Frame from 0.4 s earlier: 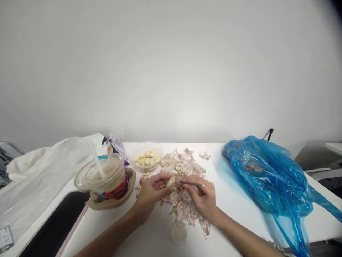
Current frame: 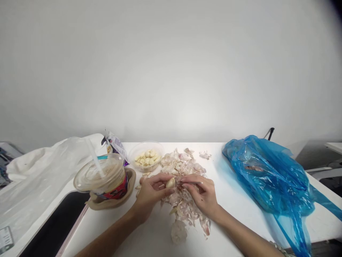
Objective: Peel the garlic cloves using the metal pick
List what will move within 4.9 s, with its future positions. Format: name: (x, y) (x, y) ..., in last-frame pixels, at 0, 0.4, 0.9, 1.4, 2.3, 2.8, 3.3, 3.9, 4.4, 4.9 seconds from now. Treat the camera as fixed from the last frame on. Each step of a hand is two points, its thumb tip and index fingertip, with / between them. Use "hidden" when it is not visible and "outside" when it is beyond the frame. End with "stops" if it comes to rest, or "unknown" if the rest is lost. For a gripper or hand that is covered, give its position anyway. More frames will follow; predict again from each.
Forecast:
thin metal pick: (189, 183) (188, 184) (188, 185) (188, 183) (184, 190) (189, 182) (191, 182) (186, 187) (186, 190) (191, 186)
plump pale garlic clove: (170, 183) (171, 184) (171, 183) (171, 183) (170, 195) (166, 182) (168, 182) (169, 184) (171, 187) (175, 190)
left hand: (175, 190)/(173, 179) (176, 191)/(174, 180) (175, 188)/(173, 178) (176, 189)/(174, 179) (183, 203)/(184, 197) (165, 174)/(175, 171) (168, 178)/(172, 178) (168, 180)/(172, 180) (170, 182)/(172, 185) (176, 188)/(178, 189)
right hand: (186, 185)/(182, 184) (185, 186)/(182, 186) (186, 186)/(182, 187) (186, 184)/(182, 182) (182, 192)/(176, 192) (187, 184)/(183, 183) (189, 184)/(185, 182) (185, 190)/(182, 186) (186, 192)/(181, 190) (190, 187)/(185, 186)

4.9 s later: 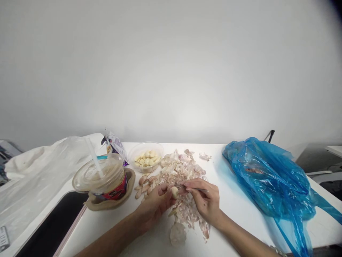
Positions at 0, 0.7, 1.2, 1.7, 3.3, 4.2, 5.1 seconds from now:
thin metal pick: (191, 188) (192, 183) (185, 183) hidden hidden (200, 222) (193, 215)
plump pale garlic clove: (175, 191) (171, 184) (165, 174) (153, 161) hidden hidden hidden
small pinkish garlic clove: hidden hidden hidden hidden hidden (140, 194) (156, 207)
left hand: (176, 189)/(178, 190) (172, 187)/(171, 171) (163, 177)/(165, 169) (151, 167)/(152, 162) unknown
right hand: (190, 189)/(185, 188) (192, 183)/(187, 181) (185, 186)/(180, 183) (180, 196)/(173, 192) (184, 194)/(176, 190) (205, 224)/(195, 217) (194, 218)/(187, 214)

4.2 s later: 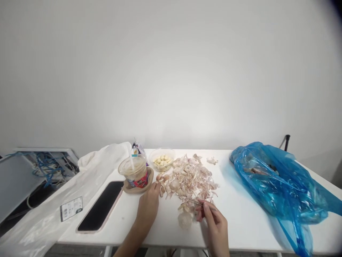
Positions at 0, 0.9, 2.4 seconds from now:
thin metal pick: (202, 204) (196, 198) (190, 207)
small pinkish garlic clove: (158, 185) (169, 191) (164, 198)
left hand: (162, 191)/(163, 184) (170, 194)/(171, 190) (166, 196)/(168, 194)
right hand: (205, 205)/(198, 202) (196, 200)/(192, 198) (186, 206)/(184, 204)

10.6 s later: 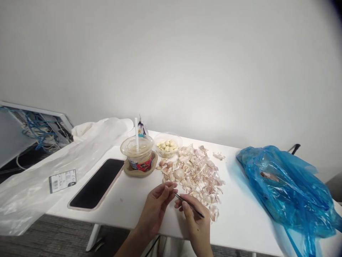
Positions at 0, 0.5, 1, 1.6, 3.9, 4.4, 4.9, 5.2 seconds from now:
thin metal pick: (190, 206) (189, 204) (190, 203) (188, 201) (193, 213) (191, 213) (193, 214) (192, 216)
right hand: (184, 203)/(179, 197) (186, 202)/(181, 197) (186, 200)/(180, 196) (184, 200)/(179, 195) (178, 205)/(178, 206) (177, 207)/(177, 209) (180, 206)/(180, 203) (180, 207)/(179, 205)

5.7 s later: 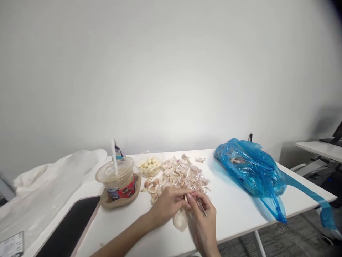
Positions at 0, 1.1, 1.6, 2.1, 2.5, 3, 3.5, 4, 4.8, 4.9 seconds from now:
thin metal pick: (201, 206) (191, 166) (191, 172) (191, 178) (189, 180) (190, 183) stops
small pinkish garlic clove: (185, 198) (168, 179) (169, 178) (172, 180) (172, 180) (172, 182) stops
left hand: (188, 206)/(197, 198) (174, 180)/(172, 175) (173, 177)/(173, 175) (177, 181)/(175, 175) (176, 181)/(174, 176) (177, 184)/(172, 180) (177, 186)/(172, 183) stops
right hand: (190, 197)/(189, 197) (186, 166)/(182, 161) (181, 183)/(174, 175) (185, 179)/(180, 176) (183, 182)/(180, 178) (183, 185)/(179, 181) stops

